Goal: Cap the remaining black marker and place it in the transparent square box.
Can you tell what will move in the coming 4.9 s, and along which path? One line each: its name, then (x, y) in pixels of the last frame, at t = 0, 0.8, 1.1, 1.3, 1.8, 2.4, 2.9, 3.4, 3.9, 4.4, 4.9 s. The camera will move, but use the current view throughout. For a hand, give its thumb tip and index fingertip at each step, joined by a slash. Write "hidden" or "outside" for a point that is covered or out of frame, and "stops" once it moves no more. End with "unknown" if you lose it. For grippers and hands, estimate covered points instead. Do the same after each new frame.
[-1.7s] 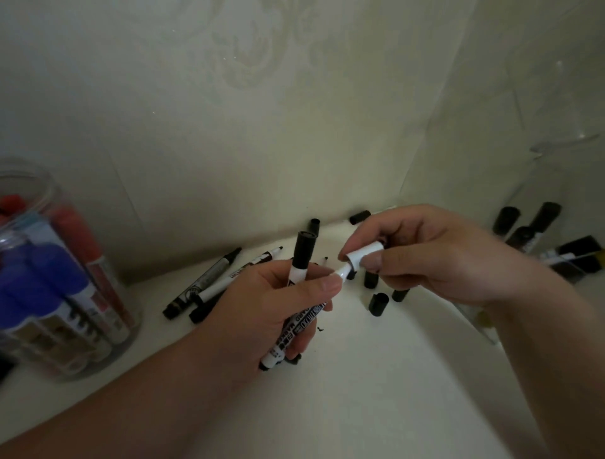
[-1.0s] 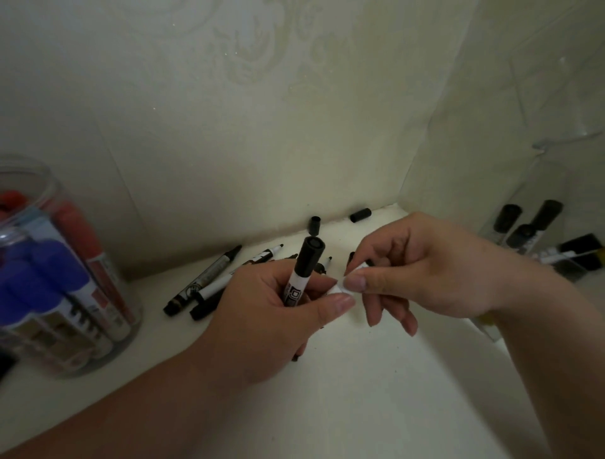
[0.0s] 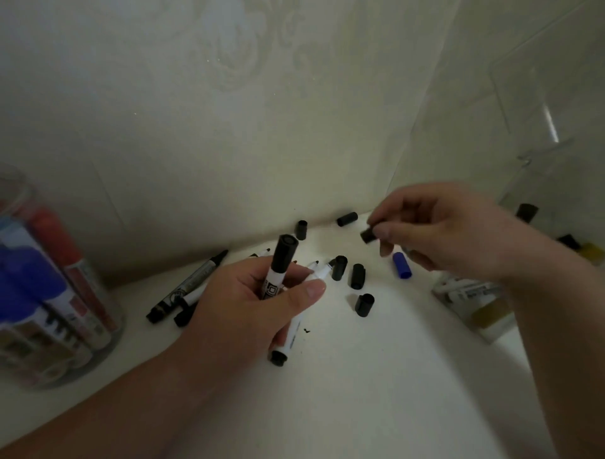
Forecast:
white whiteboard marker with black ends: (273, 282) (278, 288) (276, 296) (268, 282) (275, 270) (301, 315) (222, 234) (230, 247) (219, 256) (252, 259) (283, 254)
white whiteboard marker with black ends: (314, 277) (312, 292) (309, 291) (304, 280) (293, 303) (321, 316) (233, 231) (240, 250) (223, 260) (260, 259) (286, 257)
white marker cap: hidden (385, 261) hidden hidden hidden hidden hidden hidden hidden hidden (376, 223)
black marker cap: (371, 234) (335, 278) (324, 282) (320, 267) (326, 240) (333, 246) (246, 208) (256, 231) (236, 243) (272, 237) (304, 239)
white marker with black band: (225, 270) (225, 270) (225, 270) (225, 270) (225, 270) (225, 270) (225, 270) (241, 272) (238, 299) (261, 319) (274, 314)
black marker with silver and gold label: (188, 286) (188, 286) (188, 286) (188, 286) (188, 286) (188, 286) (194, 295) (201, 305) (207, 316) (224, 353) (195, 330)
plain black marker: (185, 315) (185, 315) (185, 315) (185, 315) (185, 315) (185, 315) (185, 315) (219, 306) (237, 323) (263, 344) (268, 344)
black marker with white lettering: hidden hidden hidden hidden hidden (237, 295) (237, 295) (237, 295) (262, 313) (286, 330) (293, 332)
white marker with red end: hidden hidden hidden hidden hidden (256, 298) (256, 298) (256, 298) (256, 298) (300, 336) (311, 334)
white marker with black and green label: hidden hidden hidden hidden hidden hidden (277, 301) (277, 301) (277, 301) (314, 340) (330, 330)
white marker with red label: (287, 339) (287, 339) (287, 339) (287, 339) (287, 339) (287, 339) (287, 339) (287, 339) (312, 354) (326, 352) (345, 342)
left hand: (318, 283)/(317, 279) (325, 300)/(321, 300) (327, 292)/(306, 299) (319, 280)/(313, 282) (310, 271)/(314, 284) (334, 283)/(345, 296) (235, 245)/(226, 249) (238, 271)/(226, 269) (218, 280)/(199, 277) (282, 291)/(251, 283) (305, 283)/(286, 271)
right hand: (371, 231)/(370, 229) (342, 284)/(336, 279) (321, 269)/(334, 279) (310, 256)/(326, 267) (329, 264)/(303, 262) (322, 270)/(336, 282) (325, 262)/(344, 268) (337, 270)/(351, 274) (304, 327)/(320, 321) (319, 326)/(331, 318) (375, 218)/(372, 221)

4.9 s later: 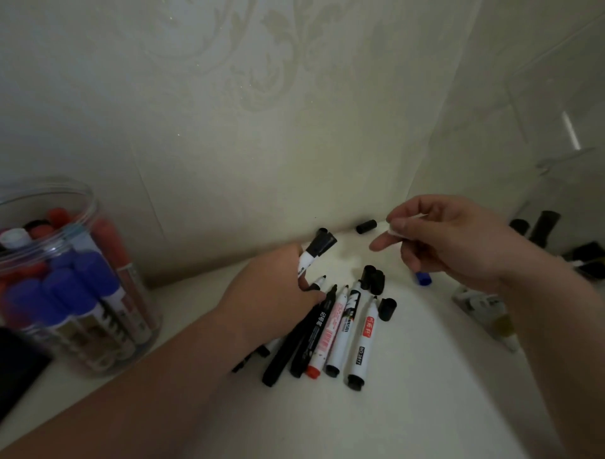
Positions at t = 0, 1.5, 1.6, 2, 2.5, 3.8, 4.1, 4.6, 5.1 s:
white whiteboard marker with black ends: (305, 259) (273, 219) (272, 221) (288, 231) (297, 228) (287, 247) (298, 246) (305, 249) (297, 265)
white whiteboard marker with black ends: (308, 262) (264, 226) (264, 228) (279, 237) (295, 255) (304, 247) (313, 246) (320, 252) (312, 268)
white marker cap: (394, 230) (373, 215) (370, 223) (366, 247) (360, 261) (416, 198) (395, 224) (368, 249) (361, 216)
black marker cap: (325, 245) (259, 192) (255, 193) (271, 200) (283, 223) (315, 211) (324, 212) (332, 218) (317, 209)
white marker with black band: (301, 312) (295, 269) (295, 269) (303, 288) (311, 297) (309, 279) (327, 274) (319, 290) (342, 271)
left hand: (326, 287)/(308, 275) (316, 244)/(280, 242) (321, 246)/(277, 241) (336, 273)/(295, 250) (360, 279)/(313, 261) (335, 254)/(358, 264) (342, 258)/(365, 264) (363, 264)/(359, 278) (348, 241)/(370, 255)
right hand: (393, 225)/(391, 228) (371, 214)/(362, 205) (371, 226)/(356, 211) (363, 261)/(353, 248) (356, 263)/(347, 266) (419, 190)/(417, 208) (396, 236)/(383, 237) (360, 253)/(355, 263) (360, 224)/(363, 239)

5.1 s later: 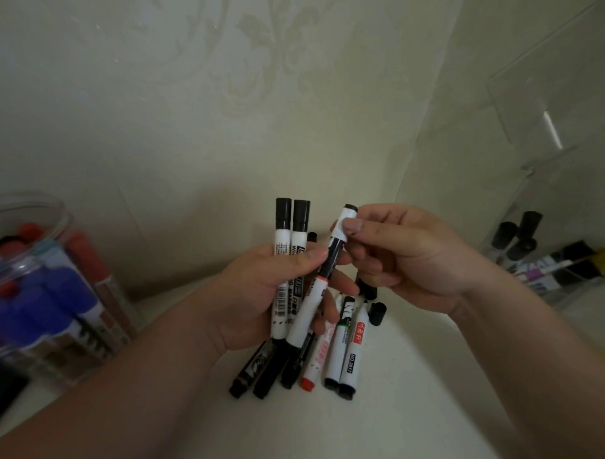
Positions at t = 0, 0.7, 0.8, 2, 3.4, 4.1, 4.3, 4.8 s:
white whiteboard marker with black ends: (281, 274) (293, 284) (294, 286) outside hidden hidden hidden hidden
white whiteboard marker with black ends: (297, 276) (309, 285) (310, 287) outside hidden hidden hidden hidden
white marker cap: (345, 222) (335, 226) (334, 227) outside hidden hidden hidden hidden
black marker cap: (301, 216) (319, 224) (319, 226) hidden hidden hidden hidden hidden
white marker with black band: (320, 284) (328, 295) (327, 297) outside hidden hidden hidden hidden
black marker with silver and gold label: (251, 370) (251, 370) (251, 370) hidden (287, 345) (288, 347) (278, 353) (321, 289)
black marker cap: (376, 313) (376, 313) (376, 313) hidden (385, 303) (390, 284) (391, 278) (388, 267)
left hand: (332, 248)/(356, 261) (347, 270)/(377, 277) (350, 276)/(377, 283) (382, 241)/(370, 240) (315, 327)/(281, 312) (309, 304)/(287, 304) (290, 317)/(283, 306) (335, 285)/(343, 276)
right hand: (345, 230)/(348, 246) (327, 231)/(339, 244) (325, 233)/(336, 244) outside (380, 305)/(374, 304) (382, 278)/(391, 282) (391, 273)/(400, 275) (394, 270)/(391, 258)

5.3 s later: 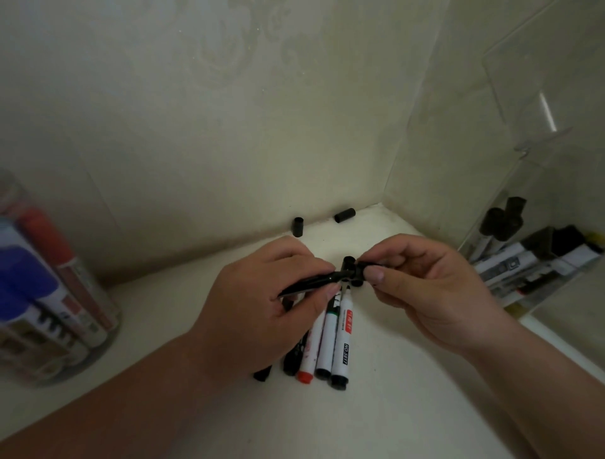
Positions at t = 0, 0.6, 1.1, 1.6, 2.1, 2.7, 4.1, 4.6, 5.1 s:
black marker with silver and gold label: (304, 285) (309, 293) (306, 290) (303, 292) (308, 290) (308, 290) (249, 317) (258, 320) (250, 321)
black marker cap: (363, 270) (354, 284) (351, 274) (349, 282) (351, 275) (352, 283) (370, 288) (359, 297) (358, 288)
left hand: (329, 278)/(330, 266) (334, 290)/(332, 274) (334, 282)/(338, 270) (336, 286)/(340, 279) (337, 279)/(338, 275) (340, 290)/(346, 296) (276, 279)/(259, 278) (270, 301)/(247, 291) (274, 306)/(254, 286)
right hand: (374, 277)/(363, 262) (351, 296)/(346, 280) (350, 283)/(340, 266) (353, 290)/(342, 274) (355, 280)/(354, 285) (357, 288)/(350, 279) (364, 286)/(370, 292) (353, 295)/(360, 301) (354, 288)/(358, 292)

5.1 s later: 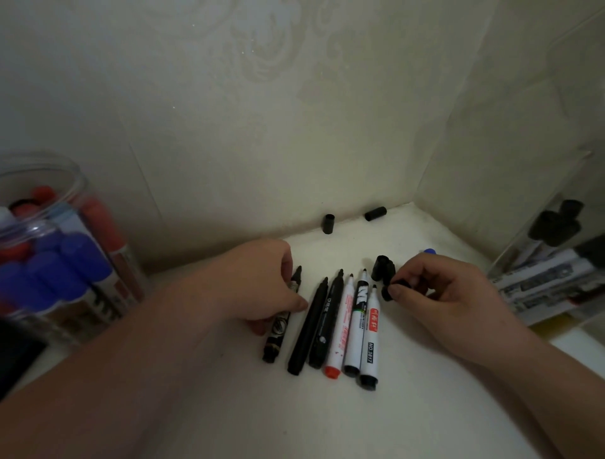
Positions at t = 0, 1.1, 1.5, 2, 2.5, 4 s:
black marker with silver and gold label: (283, 315) (284, 338) (281, 326) (282, 319) (305, 284) (346, 292)
plain black marker: (308, 327) (302, 328) (296, 323) (304, 325) stops
black marker with white lettering: (327, 320) (327, 320) (321, 319) (348, 334) stops
black marker cap: (393, 289) (390, 294) (390, 295) (391, 294) (400, 264) (386, 282)
left hand: (306, 301)/(287, 281) (347, 292)/(293, 281) (321, 294)/(289, 280) (299, 284)/(286, 268) (327, 270)/(332, 256) (372, 281)/(376, 268)
right hand: (388, 288)/(394, 292) (384, 292)/(390, 297) (384, 293)/(389, 296) (384, 293)/(389, 294) (412, 265)/(402, 262) (395, 289)/(399, 293)

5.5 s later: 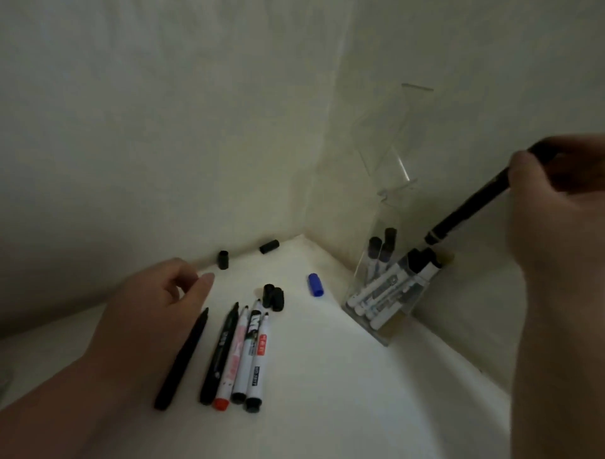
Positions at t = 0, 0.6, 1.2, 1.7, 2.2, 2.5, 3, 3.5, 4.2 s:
plain black marker: (182, 360) (178, 355) (200, 353) (181, 384) (181, 384) (177, 351) (185, 356) stops
white marker with red label: (258, 363) (258, 363) (289, 370) (252, 313) (163, 272) (192, 285) (207, 292) (220, 300) (223, 311)
black marker cap with clip: (278, 299) (278, 299) (278, 299) (278, 299) (278, 299) (278, 299) (284, 292) (282, 278) (265, 300)
left hand: (211, 273)/(197, 295) (199, 328)/(172, 334) (218, 294)/(199, 308) (238, 311)/(232, 308) (165, 262)/(179, 272) (203, 283)/(201, 297) (214, 294)/(224, 296) (238, 301)/(246, 284) (242, 305)/(253, 293)
right hand: (536, 141)/(542, 143) (264, 293)/(281, 302) (276, 340)/(282, 319) (260, 299)/(277, 293) (297, 284)/(297, 267) (285, 292)/(283, 268) (279, 290)/(280, 260) (288, 288)/(278, 270) (266, 307)/(264, 286)

